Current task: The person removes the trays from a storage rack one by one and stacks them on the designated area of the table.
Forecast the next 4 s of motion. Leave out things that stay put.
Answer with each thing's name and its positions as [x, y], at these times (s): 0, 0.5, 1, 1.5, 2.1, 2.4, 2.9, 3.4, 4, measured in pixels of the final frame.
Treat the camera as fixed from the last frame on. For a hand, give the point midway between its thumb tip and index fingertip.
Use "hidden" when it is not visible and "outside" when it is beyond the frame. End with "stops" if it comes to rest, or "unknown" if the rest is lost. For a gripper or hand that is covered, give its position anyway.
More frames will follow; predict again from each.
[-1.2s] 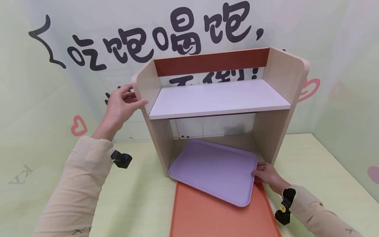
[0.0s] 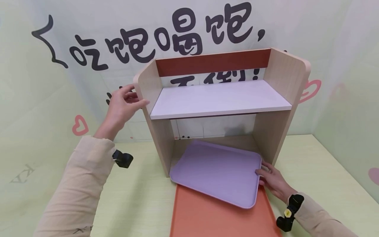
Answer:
purple plastic tray: [219, 172] [222, 176] [223, 192] [227, 207] [225, 211] stops
right hand: [253, 165] [258, 165] [261, 173] [262, 184] [261, 188] stops

